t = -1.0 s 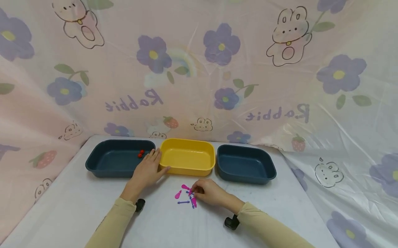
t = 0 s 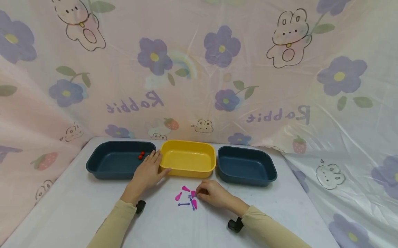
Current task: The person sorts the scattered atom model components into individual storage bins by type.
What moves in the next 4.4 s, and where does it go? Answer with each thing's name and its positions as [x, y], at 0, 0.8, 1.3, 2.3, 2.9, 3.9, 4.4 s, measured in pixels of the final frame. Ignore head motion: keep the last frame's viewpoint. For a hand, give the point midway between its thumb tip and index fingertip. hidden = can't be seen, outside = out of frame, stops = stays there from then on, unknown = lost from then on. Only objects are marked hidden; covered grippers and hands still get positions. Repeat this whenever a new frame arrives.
purple bond stick: [193, 196] [202, 178] [198, 159] [198, 149] [197, 153] stops
right hand: [198, 197] [201, 180] [203, 162] [203, 151] [204, 155] [196, 193] [192, 208]

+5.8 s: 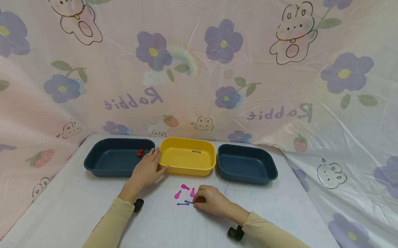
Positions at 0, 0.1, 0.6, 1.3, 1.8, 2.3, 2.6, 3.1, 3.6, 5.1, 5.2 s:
purple bond stick: [189, 202] [189, 202] [189, 202] [193, 181] [198, 165] [198, 155] [197, 151] [197, 149] [197, 152] stops
right hand: [195, 207] [195, 207] [195, 203] [198, 184] [202, 168] [203, 158] [202, 154] [202, 151] [202, 151] [197, 179] [195, 182]

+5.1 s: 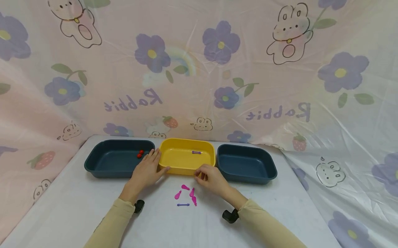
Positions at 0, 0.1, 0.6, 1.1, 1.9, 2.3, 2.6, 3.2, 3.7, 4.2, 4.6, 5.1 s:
purple bond stick: [183, 205] [183, 205] [183, 205] [182, 205] [182, 205] [182, 204] [182, 200] [188, 180] [193, 164] [196, 156] [197, 152] [199, 156]
right hand: [196, 179] [195, 182] [189, 199] [188, 206] [187, 208] [187, 207] [188, 203] [192, 184] [198, 168] [200, 159] [201, 155] [201, 154]

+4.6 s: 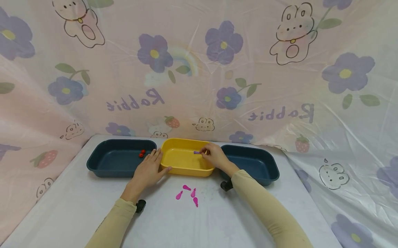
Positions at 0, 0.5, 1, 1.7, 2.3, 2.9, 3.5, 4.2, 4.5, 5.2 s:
pink teardrop orbital piece: [179, 196] [179, 196] [179, 196] [179, 196] [179, 196] [179, 196] [181, 194] [182, 196] [187, 191] [212, 170]
right hand: [203, 155] [203, 154] [204, 154] [235, 156] [269, 162] [278, 171] stops

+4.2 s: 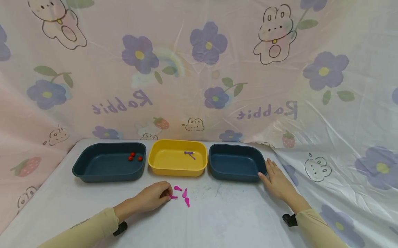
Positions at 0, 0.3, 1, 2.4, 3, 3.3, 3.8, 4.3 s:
pink teardrop orbital piece: [173, 197] [177, 192] [202, 169] [220, 163] stops
left hand: [172, 199] [176, 195] [202, 171] [225, 153] [225, 158] [221, 164] [202, 184] [191, 201]

